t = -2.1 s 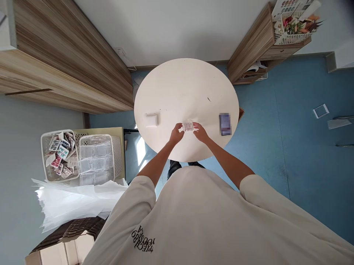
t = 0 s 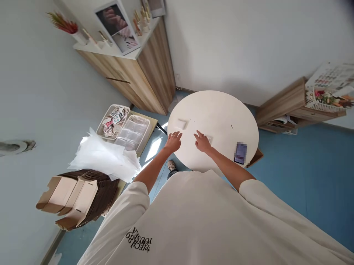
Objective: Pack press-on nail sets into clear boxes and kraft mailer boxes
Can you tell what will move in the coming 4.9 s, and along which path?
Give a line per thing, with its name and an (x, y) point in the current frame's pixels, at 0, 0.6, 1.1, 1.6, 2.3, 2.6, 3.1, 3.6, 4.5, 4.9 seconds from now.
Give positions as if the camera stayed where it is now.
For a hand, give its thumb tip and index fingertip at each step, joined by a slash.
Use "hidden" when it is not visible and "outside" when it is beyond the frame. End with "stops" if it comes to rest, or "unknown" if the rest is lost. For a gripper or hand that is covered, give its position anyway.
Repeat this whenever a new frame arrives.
clear plastic box with press-on nails: (209, 140) (209, 140) (209, 140) (209, 140) hidden hidden hidden hidden (202, 141) (194, 135)
white foam wrapping sheet: (106, 157) (106, 157) (106, 154) (125, 144) (187, 135) (196, 138) (193, 136) (197, 131) (216, 128) (213, 127)
left hand: (179, 141)/(183, 134) (137, 141)/(142, 135) (116, 151)/(121, 142) (138, 140)/(139, 132) (194, 135)/(194, 129) (201, 139)/(201, 134) (195, 145)/(195, 141) (195, 144)/(196, 140) (203, 145)/(204, 137) (193, 140)/(192, 131)
right hand: (197, 142)/(194, 135) (151, 139)/(148, 137) (123, 146)/(126, 147) unknown

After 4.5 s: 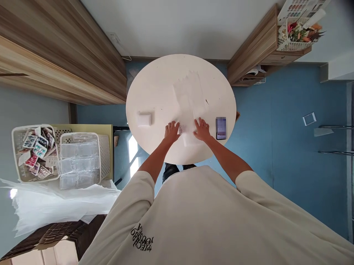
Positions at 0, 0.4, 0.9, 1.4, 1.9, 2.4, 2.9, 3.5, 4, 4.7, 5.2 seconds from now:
clear plastic box with press-on nails: (179, 129) (168, 127) (179, 129) (180, 129) (181, 129) (179, 130) (177, 129) hidden hidden hidden hidden
white foam wrapping sheet: (190, 107) (186, 107) (179, 107) (179, 105) (179, 106) (178, 106) (178, 105) (179, 105) (178, 106) (178, 111) (180, 110)
left hand: (181, 134)/(180, 124) (168, 134)/(164, 123) (177, 135)/(176, 125) (178, 135)/(177, 124) (176, 130)/(175, 123) (170, 129)/(174, 124) (170, 128)/(173, 122) (176, 135)/(181, 125) (177, 133)/(180, 129) (174, 135)/(177, 128) (176, 137)/(181, 128)
right hand: (193, 132)/(195, 120) (187, 133)/(190, 121) (187, 136)/(186, 129) (187, 145)/(185, 142) (188, 137)/(186, 138) (188, 126)/(187, 123) (184, 136)/(179, 130) (185, 134)/(180, 130) (184, 132)/(180, 130) (183, 131)/(180, 127) (184, 136)/(182, 126)

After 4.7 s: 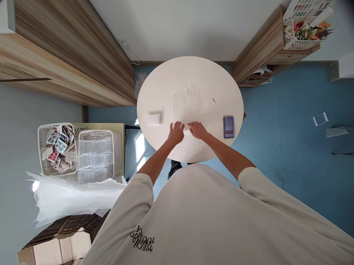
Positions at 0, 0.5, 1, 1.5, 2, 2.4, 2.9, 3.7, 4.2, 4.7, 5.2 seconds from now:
white foam wrapping sheet: (186, 109) (188, 108) (184, 113) (183, 112) (182, 111) (180, 114) (180, 115) (185, 114) stops
left hand: (182, 133)/(185, 126) (184, 135)/(189, 127) (184, 139)/(189, 131) (188, 138)/(192, 130) (186, 137)/(189, 126) (177, 135)/(175, 127) unknown
right hand: (191, 129)/(188, 126) (192, 135)/(189, 125) (197, 131)/(200, 126) (197, 131)/(198, 131) (191, 133)/(192, 130) (190, 134)/(186, 130) (189, 137)/(185, 130) (192, 136)/(189, 130) (192, 137)/(186, 133) stops

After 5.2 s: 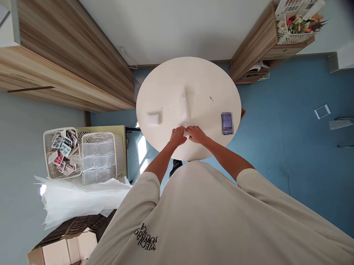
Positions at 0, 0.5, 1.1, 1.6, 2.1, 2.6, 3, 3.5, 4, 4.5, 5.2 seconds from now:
white foam wrapping sheet: (184, 112) (186, 118) (187, 119) (186, 119) (184, 126) (184, 125) (184, 126) (182, 123) (183, 117) (170, 116) (163, 118)
left hand: (183, 137)/(186, 131) (182, 136)/(183, 133) (182, 138)/(186, 128) (182, 136)/(186, 129) (181, 137)/(182, 133) (180, 141)/(181, 131) (179, 140)/(181, 130) (179, 136)/(176, 126) (169, 135)/(170, 127) (156, 132)/(157, 121) (156, 133)/(157, 122)
right hand: (191, 136)/(186, 132) (188, 134)/(186, 134) (190, 132)/(188, 130) (191, 135)/(187, 130) (188, 135)/(185, 132) (187, 134)/(184, 129) (187, 136)/(183, 131) (185, 122)/(184, 118) (184, 119)/(186, 115) (170, 118)/(172, 115) (166, 123)/(169, 120)

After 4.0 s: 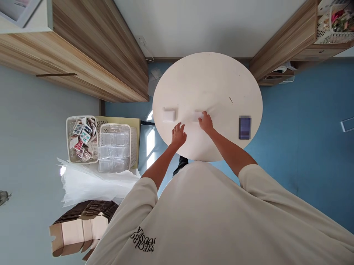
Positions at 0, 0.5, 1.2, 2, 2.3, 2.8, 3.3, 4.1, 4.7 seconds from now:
white foam wrapping sheet: (199, 116) (184, 114) (178, 115) stops
kraft cardboard mailer box: (79, 235) (79, 235) (79, 235) (79, 235) (79, 235) (79, 235) (85, 231) (83, 229) (58, 249)
left hand: (183, 133)/(184, 125) (171, 129)/(172, 118) (170, 130)/(173, 119) (175, 165)/(172, 153) (158, 187)/(155, 177) (116, 232)/(111, 227) (112, 237)/(109, 233) (106, 239)/(104, 229) outside/(62, 263)
right hand: (200, 118)/(202, 114) (186, 116)/(188, 112) (182, 121)/(184, 117) (186, 153)/(183, 149) (166, 172)/(162, 168) (118, 219)/(115, 219) (112, 224)/(105, 222) (105, 217)/(107, 212) (83, 235)/(71, 238)

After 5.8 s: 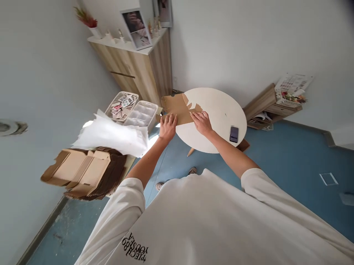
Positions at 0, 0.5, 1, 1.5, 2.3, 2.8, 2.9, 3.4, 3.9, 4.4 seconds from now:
kraft cardboard mailer box: (180, 110) (208, 117) (207, 117) (205, 120) (204, 118) (205, 120) stops
left hand: (173, 128)/(177, 115) (199, 128)/(204, 121) (197, 130)/(202, 125) (196, 135)/(198, 131) (197, 133)/(198, 130) (197, 132)/(200, 123) (198, 132)/(200, 123) (198, 132)/(200, 124) (197, 132)/(200, 125) (191, 128)/(190, 123)
right hand: (194, 123)/(188, 114) (218, 131)/(214, 124) (213, 134)/(211, 130) (209, 139)/(208, 137) (212, 120)/(211, 119) (213, 124)/(212, 123) (213, 125)/(212, 124) (206, 128)/(205, 124) (203, 133)/(204, 126) (203, 133)/(205, 126)

